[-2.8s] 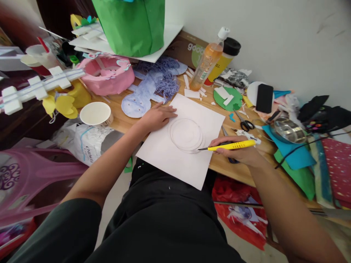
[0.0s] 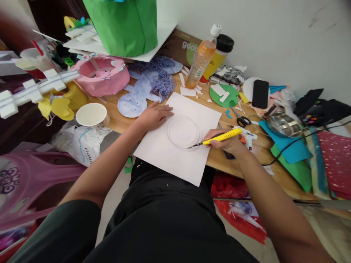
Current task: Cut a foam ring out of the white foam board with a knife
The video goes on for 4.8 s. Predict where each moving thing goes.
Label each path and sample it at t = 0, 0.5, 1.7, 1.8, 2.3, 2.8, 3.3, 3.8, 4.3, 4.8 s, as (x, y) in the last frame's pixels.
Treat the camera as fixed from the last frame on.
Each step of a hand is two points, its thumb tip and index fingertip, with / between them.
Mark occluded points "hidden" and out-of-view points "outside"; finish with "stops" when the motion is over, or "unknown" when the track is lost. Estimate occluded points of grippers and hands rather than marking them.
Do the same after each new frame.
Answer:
yellow utility knife: (220, 137) hidden (223, 143) (225, 143) (220, 143) (219, 144) (212, 145) (222, 153) (215, 148) (212, 147)

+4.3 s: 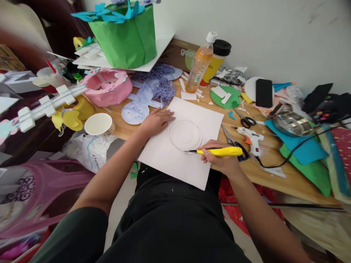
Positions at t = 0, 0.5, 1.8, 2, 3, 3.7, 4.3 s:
yellow utility knife: (219, 152) (216, 150) (214, 147) (213, 147) (211, 152) (215, 158) (215, 156)

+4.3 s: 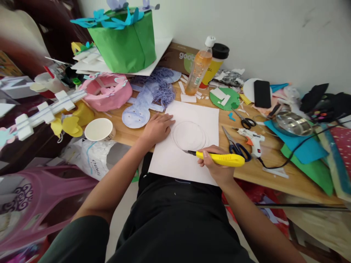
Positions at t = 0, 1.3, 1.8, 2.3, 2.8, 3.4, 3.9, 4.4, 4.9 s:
yellow utility knife: (219, 159) (225, 155) (211, 153) (211, 152) (211, 154) (222, 153) (220, 151) (219, 154) (219, 155)
right hand: (201, 152)/(199, 153) (205, 149)/(202, 149) (195, 148)/(194, 149) (194, 147)/(194, 148) (195, 149)/(194, 151) (205, 149)/(203, 151) stops

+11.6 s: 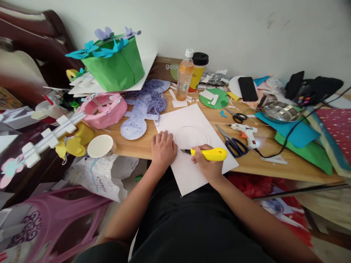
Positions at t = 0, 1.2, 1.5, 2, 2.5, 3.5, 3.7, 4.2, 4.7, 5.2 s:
yellow utility knife: (209, 154) (210, 155) (210, 156) (199, 151) (206, 155) (208, 159) (205, 152) (201, 150) (200, 150) (193, 150)
left hand: (173, 142)/(173, 137) (172, 142)/(173, 137) (173, 142)/(173, 137) (171, 143)/(173, 137) (171, 142)/(173, 136) (170, 140)/(171, 137) (170, 140)/(170, 136) (170, 140)/(172, 132) (170, 140)/(172, 132) (171, 140)/(173, 127)
right hand: (195, 150)/(193, 151) (196, 151)/(194, 152) (196, 152)/(194, 152) (188, 150)/(189, 152) (192, 150)/(191, 149) (191, 152)/(187, 150) (190, 148)/(186, 145) (186, 146)/(183, 145) (185, 147)/(181, 145) (181, 150)/(177, 149)

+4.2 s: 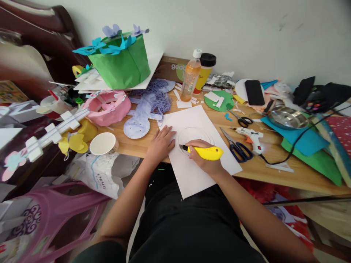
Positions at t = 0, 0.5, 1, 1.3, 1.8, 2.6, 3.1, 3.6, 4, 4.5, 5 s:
yellow utility knife: (205, 153) (204, 153) (196, 152) (206, 151) (200, 150) (199, 150) (195, 149) (200, 146) (200, 144) (192, 148) (195, 143)
right hand: (190, 148)/(186, 146) (189, 149)/(185, 147) (184, 152)/(180, 151) (191, 146)/(187, 145) (186, 145)/(183, 144) (185, 144)/(181, 144) (183, 144)/(180, 144) (186, 140)/(184, 140) (184, 138)/(183, 139) (181, 142)/(179, 143) (183, 139)/(181, 141)

